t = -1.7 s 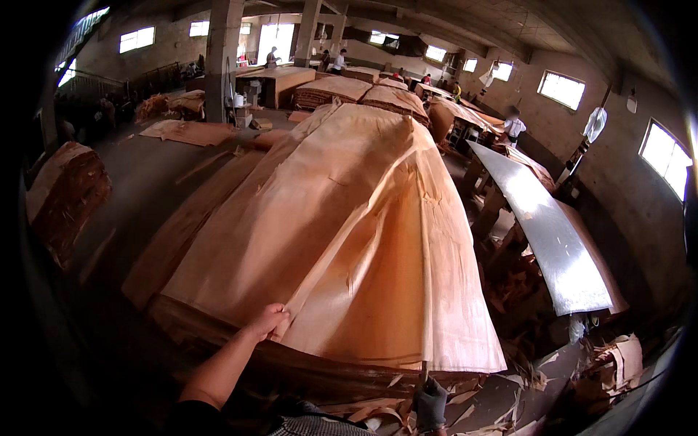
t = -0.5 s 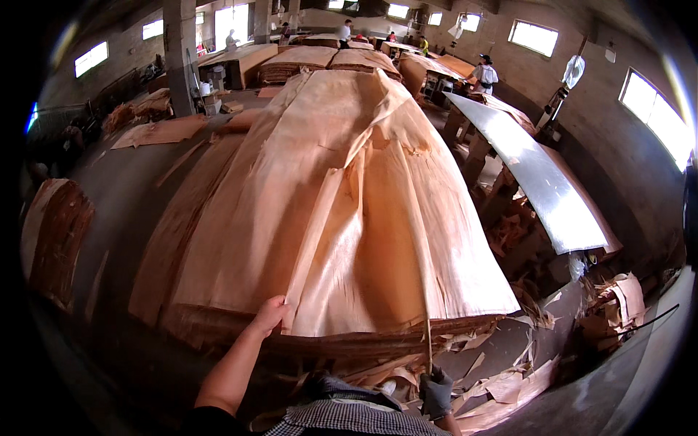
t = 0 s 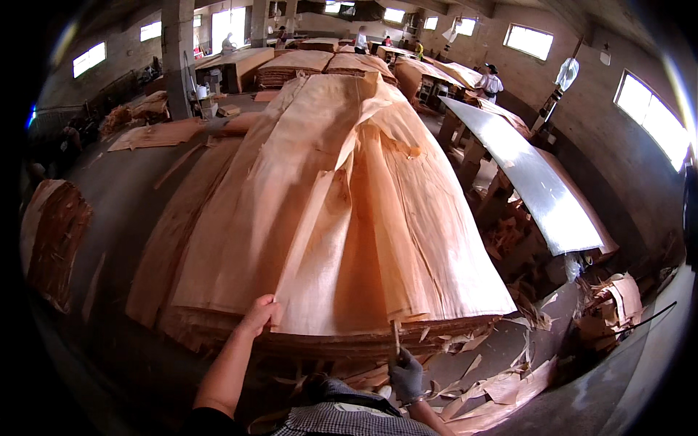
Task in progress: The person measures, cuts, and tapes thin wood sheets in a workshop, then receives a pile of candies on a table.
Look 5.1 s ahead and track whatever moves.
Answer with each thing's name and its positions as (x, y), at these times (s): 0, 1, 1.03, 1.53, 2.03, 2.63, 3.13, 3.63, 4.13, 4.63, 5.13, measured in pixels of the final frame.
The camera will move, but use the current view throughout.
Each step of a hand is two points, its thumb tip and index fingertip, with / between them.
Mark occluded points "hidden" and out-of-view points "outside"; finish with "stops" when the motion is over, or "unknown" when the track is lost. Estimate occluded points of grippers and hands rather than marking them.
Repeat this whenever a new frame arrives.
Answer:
thin wood veneer sheet: (371, 218) (291, 184) stops
long wooden measuring stick: (395, 329) (363, 356) (363, 356) (363, 356) hidden hidden hidden hidden hidden hidden hidden
left hand: (279, 306)/(282, 307) (510, 351)/(502, 352) (516, 352)/(508, 352) (535, 313)/(535, 308) (555, 273)/(555, 270) (523, 239)/(518, 237) (509, 197)/(505, 196) (485, 174)/(481, 173) (467, 158)/(463, 158) (458, 122)/(456, 122) (470, 77)/(468, 76)
right hand: (393, 360)/(393, 351) (506, 385)/(505, 377) (510, 385)/(510, 378) (543, 355)/(542, 349) (558, 334)/(557, 327) (546, 239)/(543, 239) (533, 219)/(531, 220) (509, 184)/(508, 186) (487, 155)/(486, 157) (482, 154)/(482, 156) (469, 135)/(469, 137)

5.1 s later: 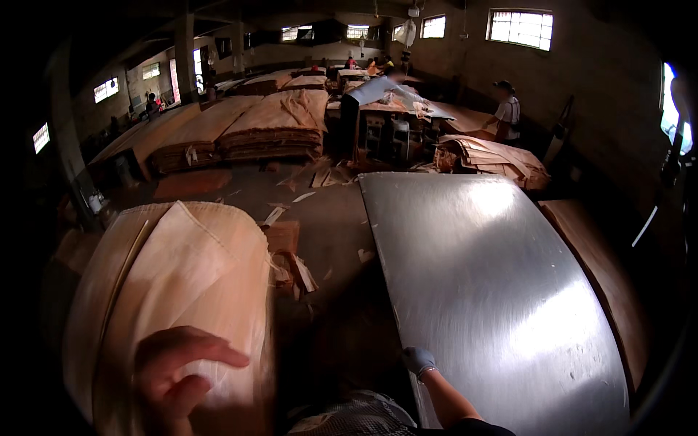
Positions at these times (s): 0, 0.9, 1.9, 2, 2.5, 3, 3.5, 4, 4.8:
left hand: (222, 387)/(225, 345) (350, 313)/(345, 291) (232, 213)/(219, 149) (259, 210)/(251, 169) (284, 274)/(286, 257) (302, 295)/(304, 281) (306, 300)/(308, 288) (299, 296)/(302, 283) (322, 265)/(326, 258)
right hand: (404, 355)/(406, 353) (420, 329)/(426, 321) (420, 328)/(427, 318) (420, 328)/(426, 318) (419, 329)/(425, 321) (419, 328)/(423, 322) (420, 328)/(423, 321) (420, 327)/(423, 320) (421, 334)/(426, 326)

